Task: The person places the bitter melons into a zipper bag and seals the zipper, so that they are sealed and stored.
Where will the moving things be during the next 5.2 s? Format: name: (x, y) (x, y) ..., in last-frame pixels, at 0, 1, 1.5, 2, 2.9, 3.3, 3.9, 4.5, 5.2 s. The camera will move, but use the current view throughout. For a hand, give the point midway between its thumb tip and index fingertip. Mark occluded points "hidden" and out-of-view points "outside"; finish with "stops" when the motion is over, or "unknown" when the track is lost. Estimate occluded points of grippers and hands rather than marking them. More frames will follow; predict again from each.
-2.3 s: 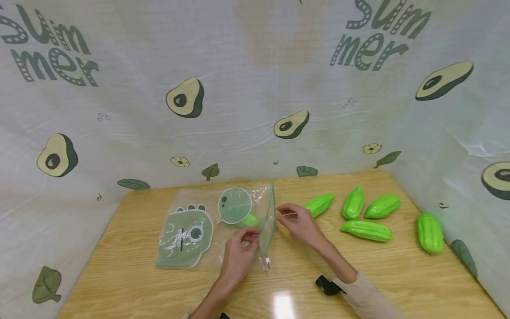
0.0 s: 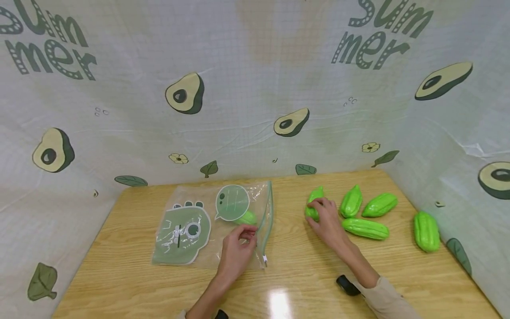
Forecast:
green bitter melon: (315, 203) (319, 203) (320, 203) (319, 203) (311, 203) (307, 203) (300, 203) (292, 205) (284, 209)
right hand: (310, 214) (318, 212) (322, 209) (323, 207) (317, 205) (315, 204) (309, 205) (302, 208) (295, 213)

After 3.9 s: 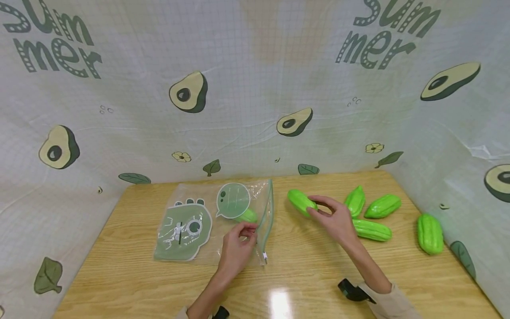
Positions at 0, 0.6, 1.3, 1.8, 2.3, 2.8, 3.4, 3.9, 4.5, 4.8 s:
green bitter melon: (302, 203) (293, 205) (285, 208) (281, 210) (276, 211) (273, 213) (269, 214) (267, 213) (263, 213) (261, 213)
right hand: (311, 205) (304, 208) (296, 212) (292, 215) (286, 216) (282, 217) (278, 218) (276, 218) (273, 217) (271, 217)

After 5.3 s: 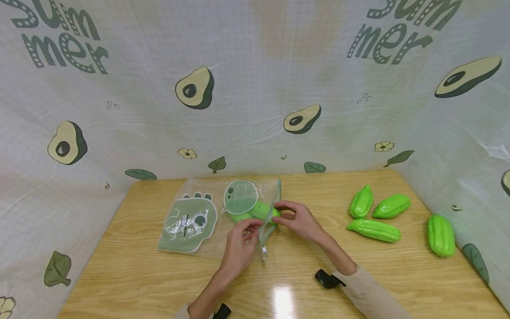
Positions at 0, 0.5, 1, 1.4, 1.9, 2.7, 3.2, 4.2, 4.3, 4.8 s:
green bitter melon: (240, 215) (237, 215) (234, 215) (231, 216) (227, 217) (224, 220) stops
green bitter melon: (263, 211) (261, 211) (257, 211) (254, 212) (250, 214) (246, 215) stops
right hand: (274, 216) (272, 216) (270, 217) (268, 218) (265, 218) (262, 220) (260, 223) (271, 223) (272, 222) (280, 220)

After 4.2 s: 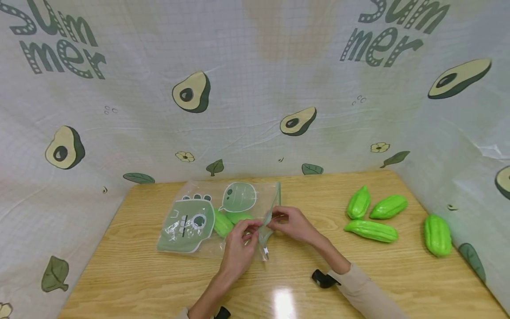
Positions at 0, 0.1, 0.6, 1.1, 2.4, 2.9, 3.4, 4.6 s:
right hand: (268, 225) (269, 224) (277, 222) (286, 223) (315, 222) (328, 220) (341, 220) (368, 226)

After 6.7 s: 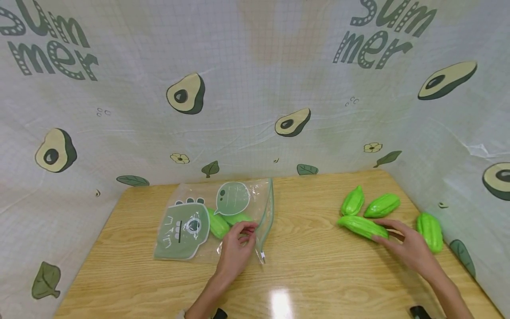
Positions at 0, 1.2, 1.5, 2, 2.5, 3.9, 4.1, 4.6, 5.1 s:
long green bitter melon: (363, 228) (344, 219) (337, 217) (329, 214) (320, 211) (294, 207) (291, 207) (285, 206) (278, 206)
right hand: (379, 231) (361, 223) (354, 221) (345, 217) (335, 215) (306, 211) (302, 211) (295, 211) (288, 210)

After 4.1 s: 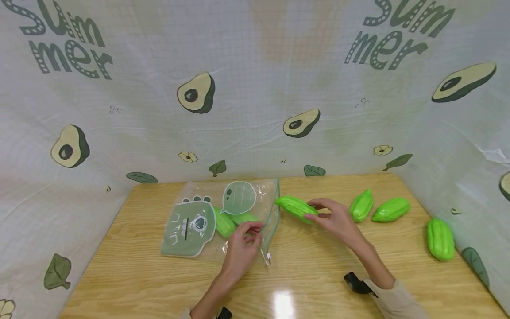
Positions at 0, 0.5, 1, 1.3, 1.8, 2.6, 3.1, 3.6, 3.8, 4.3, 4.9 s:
long green bitter melon: (298, 208) (292, 207) (285, 207) (282, 207) (278, 207) (272, 208) (268, 208) (265, 210) (263, 211) (261, 211) (256, 213)
right hand: (309, 213) (302, 212) (295, 211) (291, 211) (286, 210) (278, 211) (276, 212) (274, 213) (275, 215) (274, 218) (272, 219)

